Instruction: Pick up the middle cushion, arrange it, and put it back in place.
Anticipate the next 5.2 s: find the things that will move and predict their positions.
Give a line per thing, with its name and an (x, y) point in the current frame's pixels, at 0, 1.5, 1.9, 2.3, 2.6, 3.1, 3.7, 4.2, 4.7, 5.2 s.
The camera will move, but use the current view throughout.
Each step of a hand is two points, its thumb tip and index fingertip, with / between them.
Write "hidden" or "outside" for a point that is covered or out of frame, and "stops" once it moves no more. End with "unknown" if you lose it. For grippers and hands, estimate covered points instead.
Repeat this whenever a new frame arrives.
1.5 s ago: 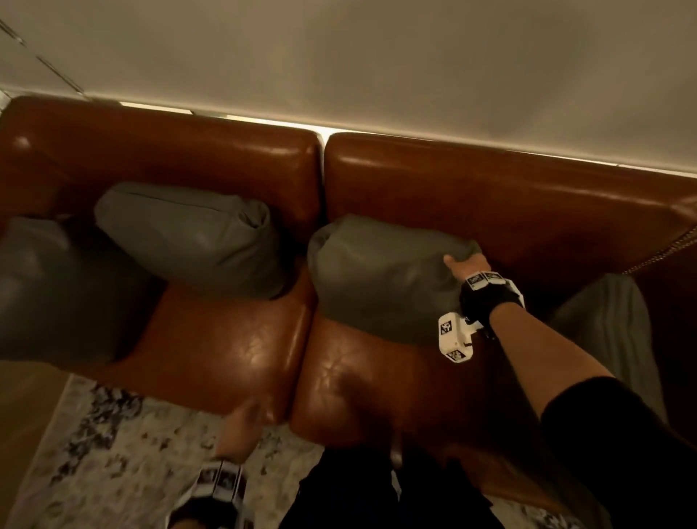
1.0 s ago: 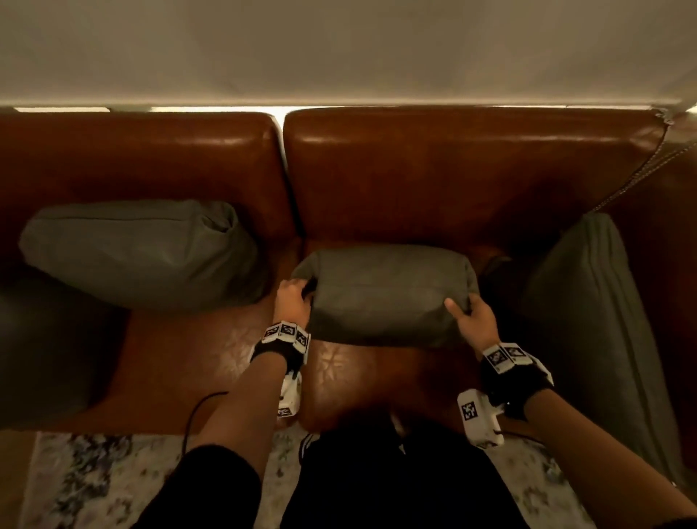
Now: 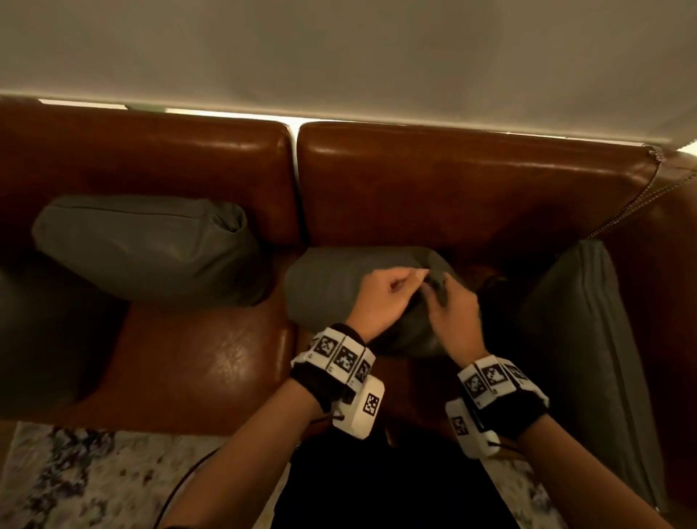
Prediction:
grey rectangular cushion: (368, 298) (439, 311) (385, 310) (389, 314) (373, 296) (387, 302) (402, 304) (414, 297) (391, 285) (363, 291)
left hand: (422, 271)/(430, 276) (331, 301)/(340, 306) (390, 302)/(399, 305) (394, 291)/(389, 283) (395, 278)/(390, 274) (378, 285)/(383, 276) (307, 320)/(296, 316) (299, 289)/(312, 289) (264, 240)/(255, 250) (418, 246)/(419, 252)
right hand: (422, 283)/(431, 285) (536, 309)/(528, 312) (422, 275)/(432, 290) (444, 285)/(447, 306) (454, 276)/(470, 259) (457, 293)/(477, 299) (509, 272)/(494, 277) (523, 280)/(523, 289) (530, 258)/(532, 272) (440, 272)/(445, 251)

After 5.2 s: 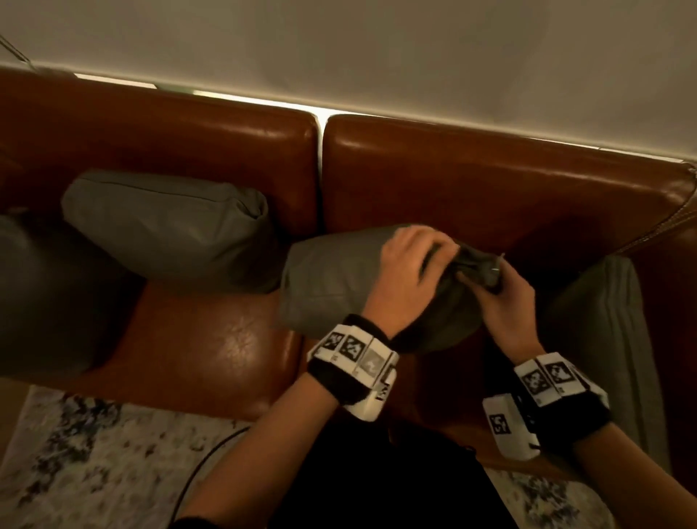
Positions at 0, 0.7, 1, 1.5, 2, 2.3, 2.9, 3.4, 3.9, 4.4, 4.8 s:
grey rectangular cushion: (383, 288) (450, 294) (464, 321) (461, 317) (455, 317) (457, 316) (450, 303) (437, 295) (417, 263) (469, 256) (452, 242)
left hand: (446, 248)/(445, 253) (357, 270)/(353, 277) (379, 300)/(379, 329) (377, 295)/(377, 293) (349, 275)/(350, 283) (357, 272)/(355, 288) (351, 293)/(348, 292) (365, 264)/(357, 281) (331, 244)/(311, 219) (396, 275)/(384, 269) (371, 205)/(363, 224)
right hand: (463, 276)/(470, 255) (550, 295)/(543, 298) (559, 330)/(559, 338) (554, 324)/(554, 330) (557, 324)/(558, 334) (562, 324)/(563, 334) (555, 305)/(556, 315) (517, 288)/(517, 290) (485, 204)/(497, 219) (403, 274)/(398, 262) (467, 321)/(440, 279)

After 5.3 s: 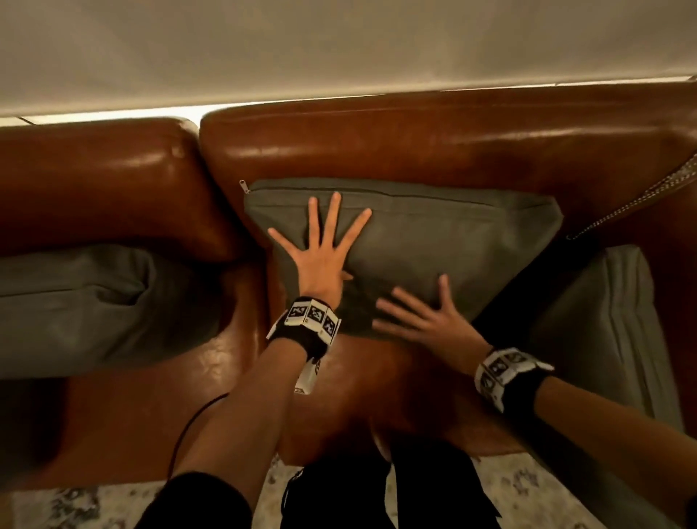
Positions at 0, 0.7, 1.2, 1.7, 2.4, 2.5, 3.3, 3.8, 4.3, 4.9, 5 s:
grey rectangular cushion: (401, 249) (404, 258) (384, 273) (391, 279) (393, 283) (393, 282) (381, 274) (388, 278) (388, 274) (392, 280) (390, 281)
left hand: (353, 276)/(365, 206) (372, 264)/(384, 207) (350, 309)/(355, 251) (288, 265)/(258, 242) (262, 280)/(261, 302) (256, 276)/(260, 296) (209, 264)/(213, 286) (231, 258)/(241, 277) (229, 243)/(230, 271) (245, 250)/(248, 256) (245, 253)/(246, 257)
right hand: (417, 324)/(376, 313) (423, 309)/(411, 258) (425, 275)/(412, 217) (450, 264)/(485, 207) (526, 250)/(531, 274) (527, 246)/(526, 274) (550, 240)/(531, 261) (523, 253)/(522, 267) (533, 234)/(527, 251) (299, 282)/(295, 252) (332, 284)/(323, 257)

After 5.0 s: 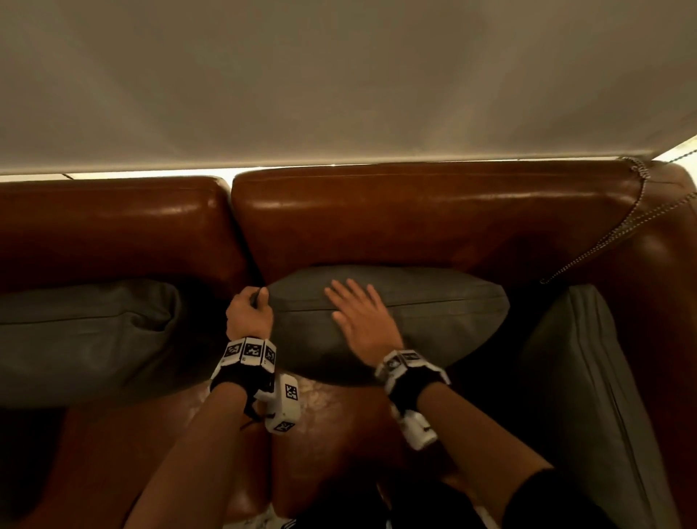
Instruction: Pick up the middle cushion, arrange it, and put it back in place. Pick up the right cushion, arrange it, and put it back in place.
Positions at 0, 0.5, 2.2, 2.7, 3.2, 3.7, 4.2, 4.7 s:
grey rectangular cushion: (384, 321) (374, 323) (389, 319) (413, 319) stops
grey rectangular cushion: (100, 342) (100, 342) (100, 342) (100, 342) (110, 349) (117, 391) (139, 400) (148, 400)
left hand: (261, 286)/(261, 291) (242, 303)/(243, 317) (249, 368)/(247, 360) unknown
right hand: (336, 315)/(328, 292) (502, 290)/(499, 310) (519, 307)/(535, 308) (238, 310)/(243, 292) (126, 325)/(177, 333) (109, 396)/(139, 400) (191, 410)/(213, 400) (188, 403)/(210, 412)

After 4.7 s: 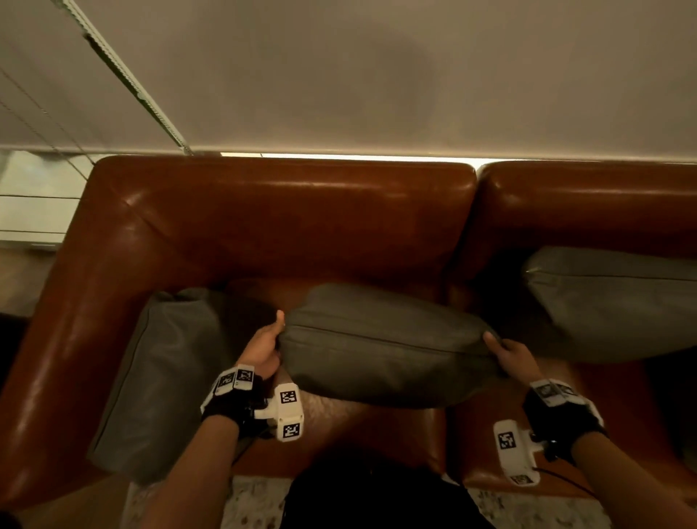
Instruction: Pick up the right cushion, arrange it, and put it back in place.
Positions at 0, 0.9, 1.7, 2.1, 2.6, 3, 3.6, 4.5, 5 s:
grey rectangular cushion: (390, 345) (353, 339) (373, 322) (377, 320) (373, 316) (375, 318) (382, 319) (364, 312) (369, 318)
left hand: (280, 313)/(301, 320) (262, 294)/(255, 297) (290, 307)/(273, 306) (264, 290)/(257, 292) (251, 287)/(261, 298) (255, 270)/(261, 293) (261, 292)/(252, 277) (339, 309)/(346, 300) (267, 299)/(273, 294)
right hand: (484, 334)/(486, 348) (447, 348)/(447, 349) (472, 281)/(452, 300) (480, 295)/(471, 299) (482, 277)/(482, 292) (494, 281)/(499, 304) (392, 281)/(395, 259) (462, 319)/(461, 304) (464, 328)/(463, 313)

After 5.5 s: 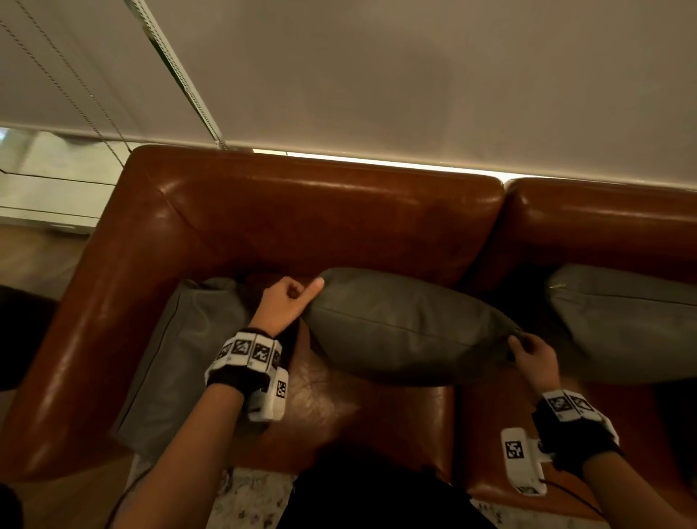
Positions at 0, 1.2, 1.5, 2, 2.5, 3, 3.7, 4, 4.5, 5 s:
grey rectangular cushion: (407, 327) (370, 305) (423, 279) (380, 265) (381, 261) (379, 266) (383, 267) (379, 273) (381, 277) (382, 279)
left hand: (314, 277)/(308, 296) (264, 283)/(248, 287) (342, 279)/(320, 242) (306, 241)/(280, 233) (356, 254)/(366, 199) (356, 263)/(369, 214) (362, 263)/(372, 227) (358, 251)/(352, 223) (295, 225)/(294, 239) (301, 234)/(291, 249)
right hand: (509, 338)/(513, 337) (459, 262)/(465, 282) (307, 218)/(324, 231) (396, 327)/(359, 312) (396, 347)/(374, 336) (381, 346)/(376, 348) (409, 272)/(408, 234) (405, 284)/(415, 233) (470, 253)/(469, 266) (492, 256)/(497, 271)

